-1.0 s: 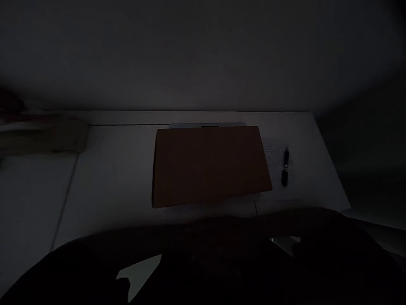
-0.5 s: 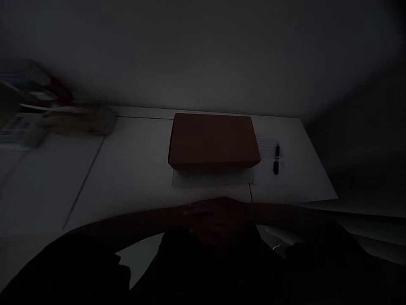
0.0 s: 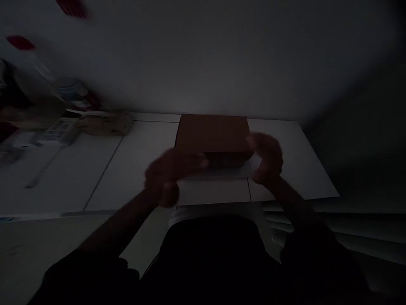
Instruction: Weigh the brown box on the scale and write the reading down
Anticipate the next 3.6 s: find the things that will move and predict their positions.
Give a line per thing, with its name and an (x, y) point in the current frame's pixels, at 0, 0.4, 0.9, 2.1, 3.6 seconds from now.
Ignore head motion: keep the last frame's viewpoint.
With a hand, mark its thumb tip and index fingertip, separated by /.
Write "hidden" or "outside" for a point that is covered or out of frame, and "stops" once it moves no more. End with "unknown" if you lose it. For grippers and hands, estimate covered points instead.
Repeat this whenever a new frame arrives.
left hand: (178, 187)/(207, 169) (162, 137)/(162, 118) (171, 142)/(181, 125) (197, 161)/(180, 121) unknown
right hand: (263, 165)/(247, 142) (258, 135)/(255, 120) (255, 140)/(245, 127) (230, 159)/(237, 143) (226, 170)/(239, 130)

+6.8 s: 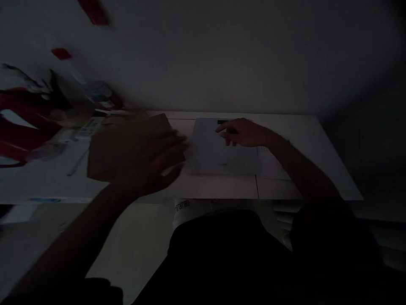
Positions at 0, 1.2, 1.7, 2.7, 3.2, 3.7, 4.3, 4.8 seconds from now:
black pen: hidden (290, 144) (321, 145) (312, 150) stops
right hand: (220, 135)/(216, 134) (296, 143)/(288, 137) (310, 133)/(304, 138) (290, 144)/(293, 152) stops

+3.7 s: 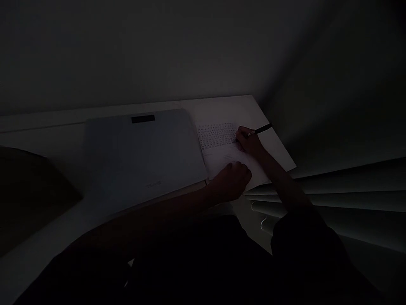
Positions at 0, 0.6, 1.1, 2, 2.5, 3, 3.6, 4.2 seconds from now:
black pen: (254, 132) (254, 132) (254, 131) (253, 131) (255, 130) (246, 139) (238, 144) (238, 143)
left hand: (243, 180)/(243, 178) (243, 179)/(243, 178) (243, 179)/(243, 177) (242, 179)/(242, 178) (243, 179)/(242, 178) (244, 180)/(243, 177) (244, 179)/(246, 175) (220, 195)/(224, 186)
right hand: (235, 133)/(240, 140) (235, 131)/(240, 138) (235, 131)/(241, 138) (235, 132)/(239, 139) (238, 130)/(241, 137) (237, 129)/(238, 126) (241, 132)/(233, 130) (242, 127)/(236, 126)

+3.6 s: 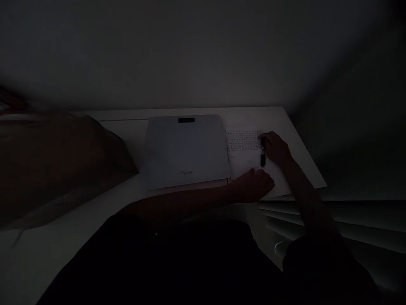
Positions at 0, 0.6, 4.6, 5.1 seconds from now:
brown cardboard box: (60, 167) (60, 167) (183, 138) (180, 141)
left hand: (264, 186)/(266, 183) (239, 196)/(244, 188) (130, 146)/(133, 125) (130, 150)/(134, 129)
right hand: (268, 141)/(259, 137) (269, 136)/(263, 135) (221, 137)/(219, 128) (219, 139)/(219, 128)

